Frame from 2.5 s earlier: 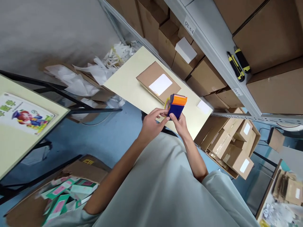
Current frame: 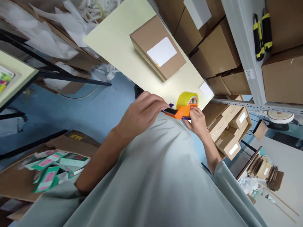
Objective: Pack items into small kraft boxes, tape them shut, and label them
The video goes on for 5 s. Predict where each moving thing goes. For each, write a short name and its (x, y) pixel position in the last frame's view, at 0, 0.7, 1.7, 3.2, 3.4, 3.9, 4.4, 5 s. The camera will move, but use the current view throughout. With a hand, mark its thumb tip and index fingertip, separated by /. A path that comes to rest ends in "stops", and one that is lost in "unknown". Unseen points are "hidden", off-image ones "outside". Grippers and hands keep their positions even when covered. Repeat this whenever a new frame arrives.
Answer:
small kraft box: (158, 49) (158, 49) (157, 43) (169, 59) (167, 66) (164, 74) (159, 72) (160, 73)
orange and blue tape dispenser: (183, 108) (176, 95) (179, 95) (198, 89) (191, 92) (182, 101) (164, 104) (189, 102)
left hand: (161, 106)/(168, 108) (156, 75)/(155, 79) (176, 65)/(172, 67) (166, 77)/(159, 72) (161, 81)/(154, 73) (178, 66)/(172, 60) (175, 80)/(173, 72) (176, 85)/(173, 73)
right hand: (182, 117)/(183, 114) (171, 100)/(178, 98) (172, 97)/(175, 97) (197, 89)/(194, 99) (187, 94)/(187, 97) (183, 106)/(180, 104) (167, 109)/(162, 106) (188, 105)/(188, 104)

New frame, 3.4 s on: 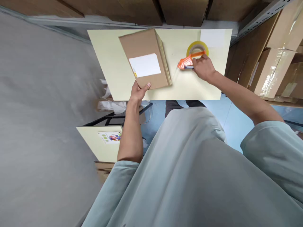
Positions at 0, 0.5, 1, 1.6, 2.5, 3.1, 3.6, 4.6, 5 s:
small kraft box: (145, 60) (152, 69) (147, 73) (146, 74) (142, 73) (140, 74) (92, 71) (92, 71) (137, 68)
orange and blue tape dispenser: (193, 57) (191, 77) (176, 95) (201, 69) (191, 77) (180, 63) outside hidden hidden
left hand: (152, 82)/(146, 76) (153, 45)/(147, 44) (165, 63)/(159, 55) (170, 69)/(159, 59) (166, 95)/(167, 76) (163, 88)/(168, 77) (144, 45)/outside (121, 61)/(118, 44) (155, 83)/(154, 73)
right hand: (189, 66)/(193, 67) (194, 83)/(192, 81) (181, 98)/(177, 96) (201, 76)/(202, 73) (193, 83)/(191, 80) (181, 71)/(180, 69) outside outside (169, 87)/(170, 86)

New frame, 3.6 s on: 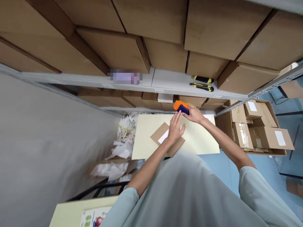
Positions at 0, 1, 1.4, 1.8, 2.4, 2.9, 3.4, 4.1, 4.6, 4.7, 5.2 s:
small kraft box: (167, 138) (167, 138) (177, 135) (177, 134) (174, 134) (174, 135) (173, 138) (180, 131) stops
orange and blue tape dispenser: (183, 108) (169, 80) stops
left hand: (183, 125)/(183, 112) (164, 131)/(164, 124) (178, 142)/(176, 136) (179, 142)/(175, 135) (167, 118)/(164, 123) (166, 131)/(165, 134) (167, 136)/(167, 134) (168, 140)/(168, 133) (201, 123)/(200, 120) (201, 122)/(200, 121) (200, 121)/(198, 120)
right hand: (182, 113)/(185, 110) (187, 111)/(191, 106) (186, 144)/(184, 143) (179, 137)/(175, 137) (186, 135)/(181, 136) (188, 131)/(188, 133) (184, 134)/(186, 138) (193, 141)/(193, 133) (211, 120)/(210, 119) (210, 120)/(209, 120) (210, 120)/(208, 121)

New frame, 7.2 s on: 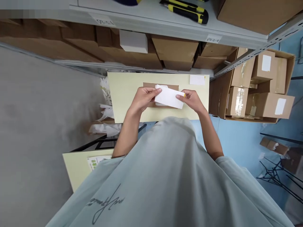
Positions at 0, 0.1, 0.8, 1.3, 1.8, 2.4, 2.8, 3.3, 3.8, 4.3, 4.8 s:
white shipping label: (169, 97) (165, 97) (127, 99) (88, 108) (62, 109) (99, 102) (106, 105) (128, 102) (157, 102) (162, 92) (159, 96)
left hand: (162, 88)/(159, 94) (158, 89)/(157, 96) (115, 105)/(114, 104) (69, 118)/(80, 116) (79, 115)/(87, 115) (75, 90)/(75, 89) unknown
right hand: (175, 94)/(179, 98) (171, 96)/(178, 101) (134, 100)/(152, 105) (112, 105)/(134, 108) (71, 118)/(89, 115) (111, 102)/(120, 106) (114, 105)/(129, 108) (143, 119)/(143, 118) (165, 100)/(167, 101) (167, 98)/(170, 101) (161, 92)/(166, 94)

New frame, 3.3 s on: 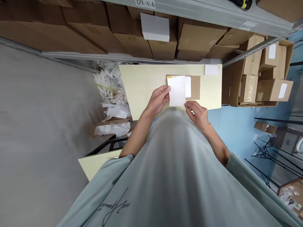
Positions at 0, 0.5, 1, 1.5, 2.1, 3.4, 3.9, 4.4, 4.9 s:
white shipping label: (177, 90) (195, 90) (202, 79) (191, 85) (185, 85) stops
left hand: (173, 84)/(171, 91) (194, 88)/(185, 92) (192, 82)/(186, 80) (183, 85)/(181, 87) (177, 86)/(178, 88) (185, 91)/(184, 81) (185, 95)/(179, 77) (184, 99)/(184, 89) (174, 103)/(159, 91)
right hand: (186, 107)/(182, 106) (197, 88)/(197, 90) (204, 85)/(202, 89) (191, 81)/(193, 83) (186, 81)/(191, 84) (183, 90)/(183, 81) (185, 92)/(185, 80) (187, 89)/(186, 79) (197, 100)/(198, 94)

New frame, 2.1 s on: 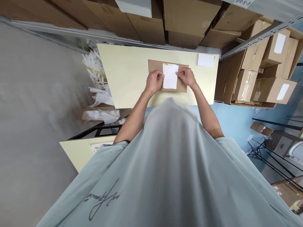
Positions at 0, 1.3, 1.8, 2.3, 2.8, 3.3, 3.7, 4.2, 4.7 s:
small kraft box: (169, 76) (169, 76) (169, 76) (169, 76) (169, 76) (170, 84) (165, 85) (218, 103) (276, 97)
white shipping label: (170, 76) (170, 76) (170, 76) (170, 76) (170, 76) (168, 93) hidden hidden hidden
left hand: (162, 76)/(162, 78) (170, 82)/(170, 71) (170, 87)/(165, 66) (169, 92)/(170, 80) (159, 94)/(143, 79) (148, 77)/(149, 78) (150, 87)/(150, 87) (216, 94)/(213, 88) (291, 88)/(292, 85)
right hand: (172, 70)/(178, 75) (167, 81)/(169, 70) (170, 84)/(172, 69) (173, 80)/(173, 69) (186, 94)/(188, 88) (188, 83)/(186, 85) (184, 92)/(183, 89) (224, 117)/(223, 114) (268, 110)/(260, 106)

